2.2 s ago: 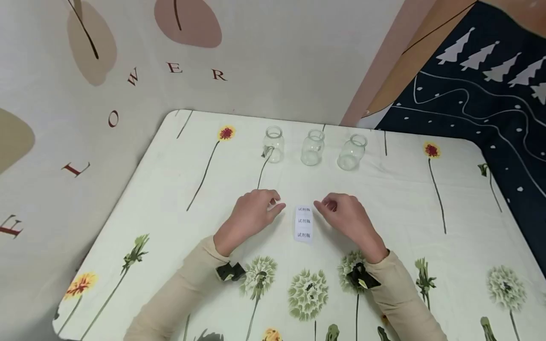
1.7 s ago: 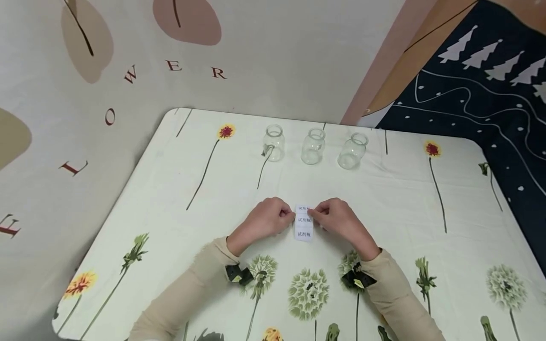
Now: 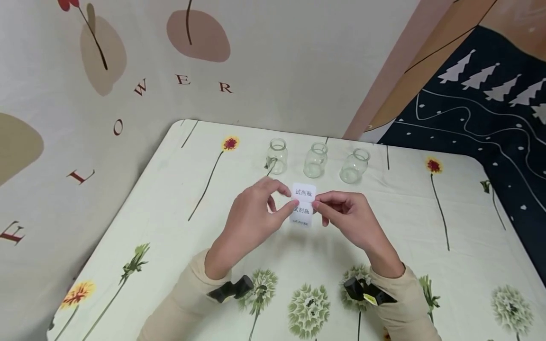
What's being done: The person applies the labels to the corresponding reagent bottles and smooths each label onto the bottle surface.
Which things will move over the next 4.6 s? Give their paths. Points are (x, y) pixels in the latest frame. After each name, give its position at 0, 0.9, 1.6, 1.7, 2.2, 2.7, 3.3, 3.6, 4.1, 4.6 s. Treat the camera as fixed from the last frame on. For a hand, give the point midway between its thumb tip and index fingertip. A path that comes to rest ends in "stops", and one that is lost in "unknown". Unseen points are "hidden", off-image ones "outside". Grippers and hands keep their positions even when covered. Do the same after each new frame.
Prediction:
white label backing strip: (302, 206) (306, 212) (307, 214) (307, 215) (302, 213) (292, 221) (291, 235) stops
small white printed label: (304, 192) (306, 195) (307, 198) (307, 199) (299, 199) (284, 185) (283, 186) (303, 200) (300, 195) (288, 190)
small white printed label: (302, 210) (307, 214) (307, 215) (307, 216) (302, 216) (292, 220) (291, 232) stops
left hand: (286, 203) (301, 208) (299, 207) (298, 207) (286, 199) (267, 185) (268, 188) (290, 203) (285, 197) (276, 189)
right hand: (305, 206) (304, 209) (304, 209) (303, 209) (303, 209) (295, 214) (293, 220) (298, 198) (301, 197) (285, 197)

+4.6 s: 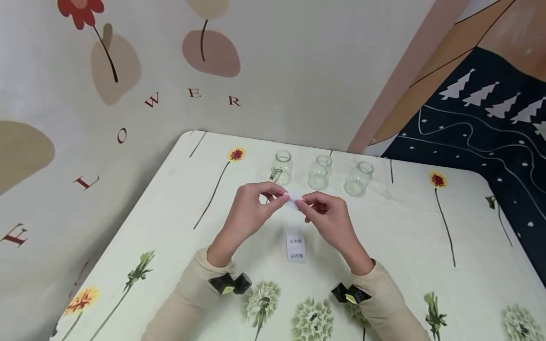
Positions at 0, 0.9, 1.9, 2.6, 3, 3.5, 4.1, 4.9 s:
small white printed label: (293, 199) (284, 179) (281, 176) stops
left hand: (281, 198) (272, 179) stops
right hand: (289, 205) (281, 180) stops

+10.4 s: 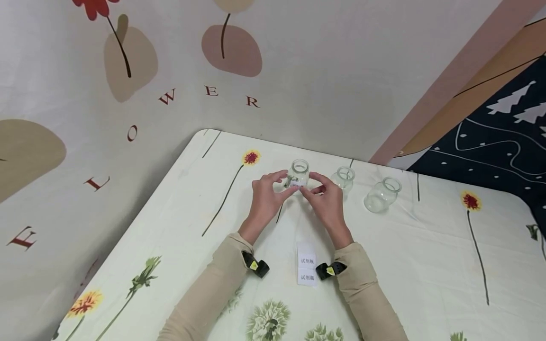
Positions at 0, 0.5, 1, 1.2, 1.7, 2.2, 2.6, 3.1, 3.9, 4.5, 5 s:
white label backing strip: (306, 263) (306, 263) (306, 263) (306, 263) (306, 263) (306, 263) (306, 263) (306, 263) (306, 263) (306, 263) (317, 257)
small white printed label: (307, 260) (307, 260) (307, 260) (307, 260) (307, 260) (307, 260) (307, 260) (307, 260) (307, 260) (307, 260) (317, 254)
left hand: (286, 181) (285, 180) (283, 181) (283, 181) (284, 181) (285, 180) (283, 178) (274, 174) (265, 175) (286, 247) (302, 241)
right hand: (298, 181) (299, 181) (299, 183) (300, 183) (298, 183) (298, 181) (299, 180) (297, 180) (298, 184) (313, 249) (319, 242)

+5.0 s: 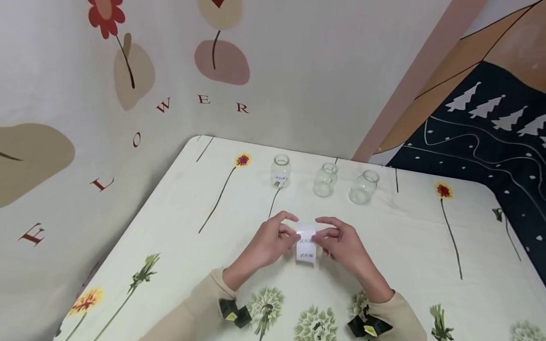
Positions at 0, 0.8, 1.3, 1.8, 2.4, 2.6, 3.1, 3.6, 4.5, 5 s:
white label backing strip: (306, 243) (322, 217) (321, 219) (326, 231) (326, 237) (325, 239) (312, 268) stops
small white printed label: (306, 241) (321, 219) (321, 221) (323, 229) (318, 228) (312, 218) (308, 219) (325, 224) (331, 218) (329, 199)
left hand: (292, 229) (305, 213) (304, 215) (320, 235) (307, 225) (298, 217) (295, 219) (322, 233) (320, 220) (316, 199)
right hand: (308, 230) (325, 234) (325, 234) (323, 235) (325, 239) (326, 245) (322, 253) (324, 228) (328, 220) (327, 203)

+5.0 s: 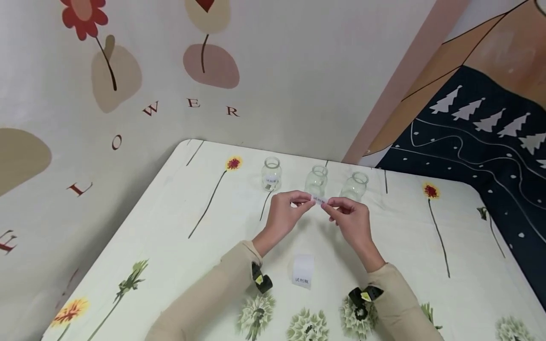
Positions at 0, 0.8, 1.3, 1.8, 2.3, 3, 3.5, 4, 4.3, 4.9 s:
small white printed label: (319, 201) (315, 195) (314, 194) (315, 192) stops
left hand: (307, 201) (304, 194) (303, 193) (303, 191) (303, 191) (304, 190) (304, 190) (305, 189) (304, 188) (304, 183)
right hand: (318, 205) (312, 197) (313, 196) (313, 194) (312, 194) (313, 194) (314, 193) (313, 193) (313, 192) (316, 188)

